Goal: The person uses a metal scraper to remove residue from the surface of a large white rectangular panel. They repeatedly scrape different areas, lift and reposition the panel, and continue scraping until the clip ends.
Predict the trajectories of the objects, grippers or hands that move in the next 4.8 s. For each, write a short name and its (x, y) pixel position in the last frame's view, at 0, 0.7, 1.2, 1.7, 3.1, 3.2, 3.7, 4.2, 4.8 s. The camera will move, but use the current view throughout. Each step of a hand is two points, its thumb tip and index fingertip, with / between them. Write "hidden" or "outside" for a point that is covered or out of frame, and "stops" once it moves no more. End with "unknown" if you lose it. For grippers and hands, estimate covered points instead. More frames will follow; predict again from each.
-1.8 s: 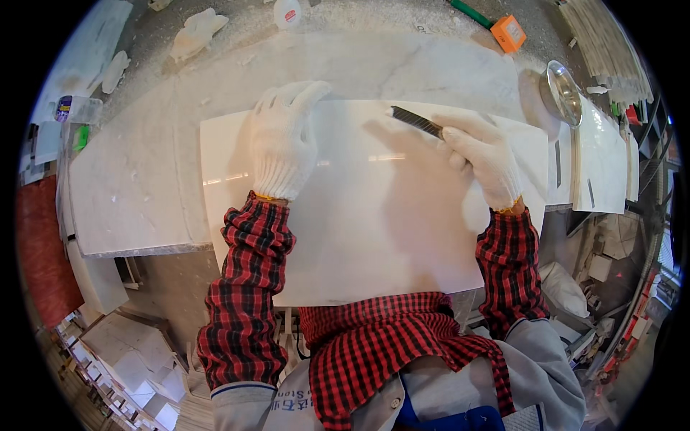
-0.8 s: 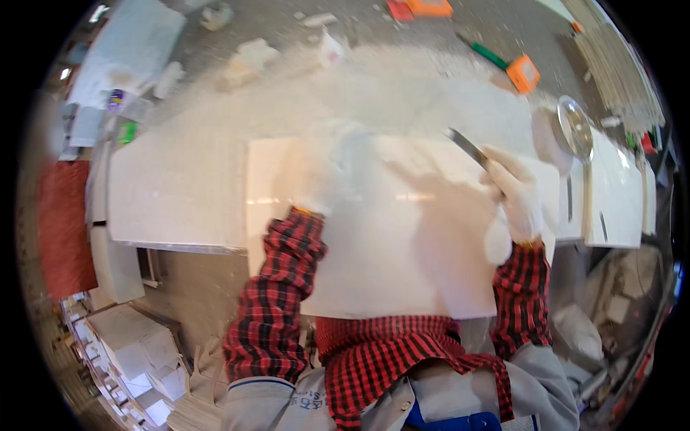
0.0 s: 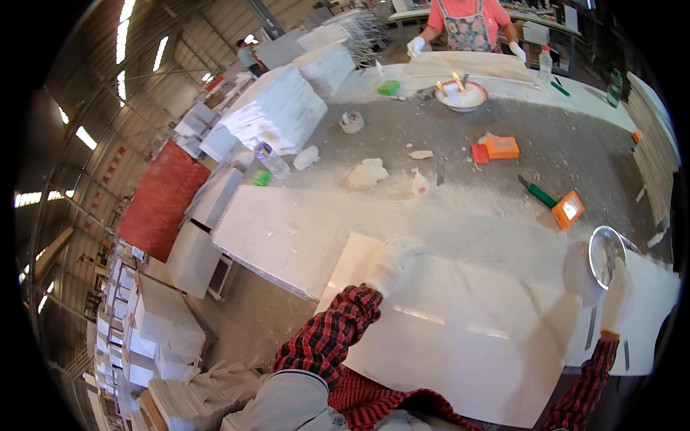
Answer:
flat metal scraper blade: (611, 262) (497, 292) (490, 288) (489, 289) (447, 277) (455, 271) (476, 255) (485, 245) (488, 246)
small white glue bottle with red label: (418, 185) (418, 185) (418, 185) (418, 185) (418, 185) (418, 185) (418, 185) (417, 176) (410, 277)
left hand: (411, 255)/(424, 247) (405, 246)/(413, 238) (341, 283)/(344, 271) (307, 301)/(310, 294) (306, 293)/(306, 288) (301, 287)/(302, 282) (403, 218)/(392, 202) (422, 180)/(413, 174) (415, 276)/(414, 277)
right hand: (617, 274)/(622, 261) (508, 306)/(509, 296) (497, 302)/(501, 290) (492, 302)/(499, 291) (459, 289)/(458, 279) (467, 283)/(465, 273) (484, 270)/(486, 261) (489, 259)/(492, 252) (492, 260)/(496, 252)

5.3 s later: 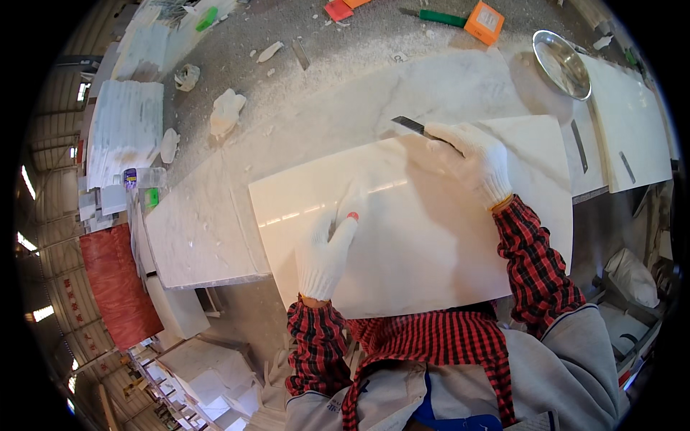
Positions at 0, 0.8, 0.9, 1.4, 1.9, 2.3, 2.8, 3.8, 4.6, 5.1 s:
flat metal scraper blade: (417, 128) (416, 126) (417, 127) (418, 127) (416, 110) (414, 133) (416, 136) (508, 108) (498, 98) (484, 109)
small white glue bottle with red label: (346, 213) (346, 209) (346, 209) (346, 209) (251, 116) (277, 90) (279, 83) stops
left hand: (351, 219)/(348, 221) (351, 214)/(351, 215) (353, 214)/(351, 215) (351, 215)/(349, 217) (251, 126)/(251, 115) (285, 89)/(269, 100) (303, 185)/(279, 165) (451, 134)/(433, 73) (505, 141)/(486, 84) (331, 199)/(291, 164)
right hand: (435, 145)/(435, 131) (433, 143)/(433, 129) (434, 144)/(435, 130) (434, 145)/(436, 130) (432, 128)/(432, 113) (432, 152)/(432, 137) (436, 154)/(433, 136) (528, 116)/(520, 106) (513, 106)/(505, 97) (509, 122)/(501, 110)

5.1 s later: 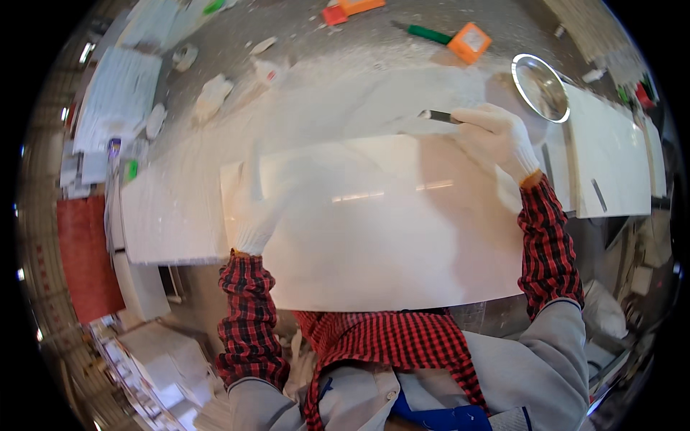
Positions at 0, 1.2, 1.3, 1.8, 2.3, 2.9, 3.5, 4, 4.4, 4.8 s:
flat metal scraper blade: (444, 116) (467, 119) (467, 116) (462, 108) (459, 117) (414, 138) (350, 152) (382, 124) stops
left hand: (289, 186)/(257, 149) (362, 160)/(343, 109) (395, 141)/(383, 91) (448, 135)/(455, 96) (448, 145)/(447, 101) (287, 205)/(259, 171) (281, 244)/(260, 213) (324, 206)/(302, 166) (337, 208)/(315, 165) (356, 211)/(339, 168)
right hand: (468, 130)/(462, 118) (488, 130)/(483, 120) (485, 127)/(481, 117) (478, 118)/(471, 107) (478, 124)/(470, 113) (435, 147)/(426, 135) (372, 167)/(365, 153) (401, 144)/(400, 127) stops

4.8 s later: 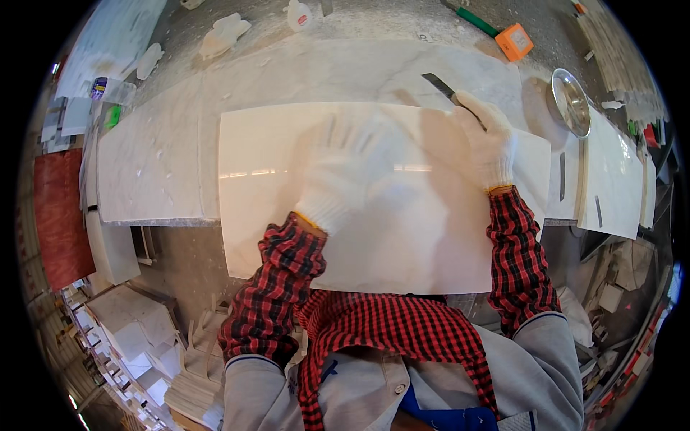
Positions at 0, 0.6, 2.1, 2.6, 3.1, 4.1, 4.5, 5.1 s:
flat metal scraper blade: (443, 88) (441, 90) (354, 199) (370, 134) (349, 125) (344, 176) (292, 197) (328, 160)
left hand: (392, 177)/(381, 125) (406, 166)/(393, 114) (340, 201)/(345, 187) (242, 131)/(230, 106) (245, 119)/(234, 98) (280, 169)/(256, 140) (296, 199)/(239, 159) (167, 197)/(145, 195)
right hand: (460, 113)/(462, 99) (459, 113)/(460, 98) (364, 224)/(363, 193) (384, 152)/(383, 133) (357, 143)/(354, 116) (349, 210)/(352, 172) (302, 236)/(298, 194) (337, 191)/(339, 151)

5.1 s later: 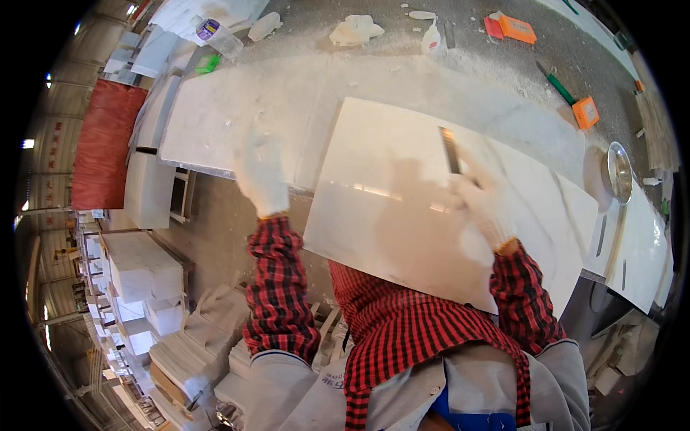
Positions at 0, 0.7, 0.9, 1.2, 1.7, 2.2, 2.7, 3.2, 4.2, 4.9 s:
large white marble panel: (447, 205) (447, 205) (447, 205) (447, 205) (447, 205) (447, 205) (447, 205) (447, 205) (445, 194) (448, 183)
flat metal scraper blade: (452, 154) (523, 161) (530, 164) (509, 159) (460, 131) (402, 165) (606, 160) (612, 163) hidden hidden
left hand: (280, 140)/(255, 130) (489, 208)/(502, 177) (415, 121)/(402, 99) (356, 102)/(348, 76) (357, 103)/(352, 81) (357, 100)/(349, 82) (361, 102)/(356, 81) (513, 187)/(524, 160) (291, 204)/(285, 196) (316, 207)/(315, 203)
right hand: (456, 178)/(458, 150) (523, 180)/(526, 161) (527, 183)/(530, 164) (513, 178)/(513, 159) (466, 150)/(470, 137) (425, 178)/(415, 166) (603, 176)/(603, 169) (617, 168)/(609, 174) (568, 275)/(553, 277) (565, 274)/(551, 276)

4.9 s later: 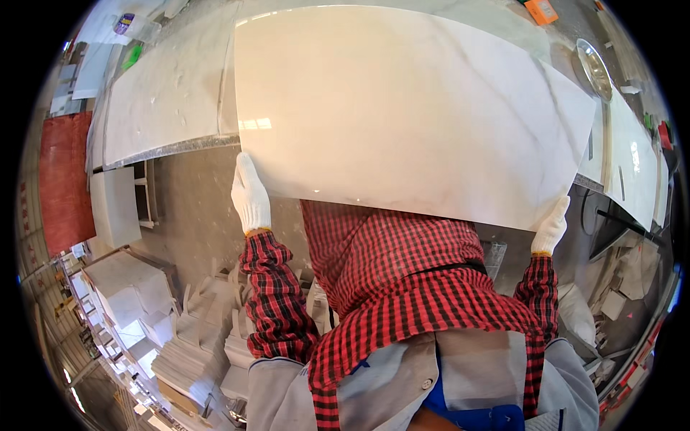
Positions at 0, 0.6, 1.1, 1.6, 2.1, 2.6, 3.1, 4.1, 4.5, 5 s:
left hand: (242, 155)/(247, 154) (235, 158)/(249, 157) (234, 166)/(249, 163) (234, 151)/(242, 155) (236, 145)/(236, 151) (234, 150)/(239, 153) (235, 151)/(242, 154) (226, 189)/(228, 183) (181, 192)/(214, 189) (196, 83)/(219, 70)
right hand: (564, 197)/(547, 202) (561, 201)/(557, 197) (565, 208)/(547, 207) (565, 191)/(538, 199) (526, 222)/(503, 223) (579, 194)/(552, 192) (568, 170)/(547, 181) (575, 188)/(551, 197) stops

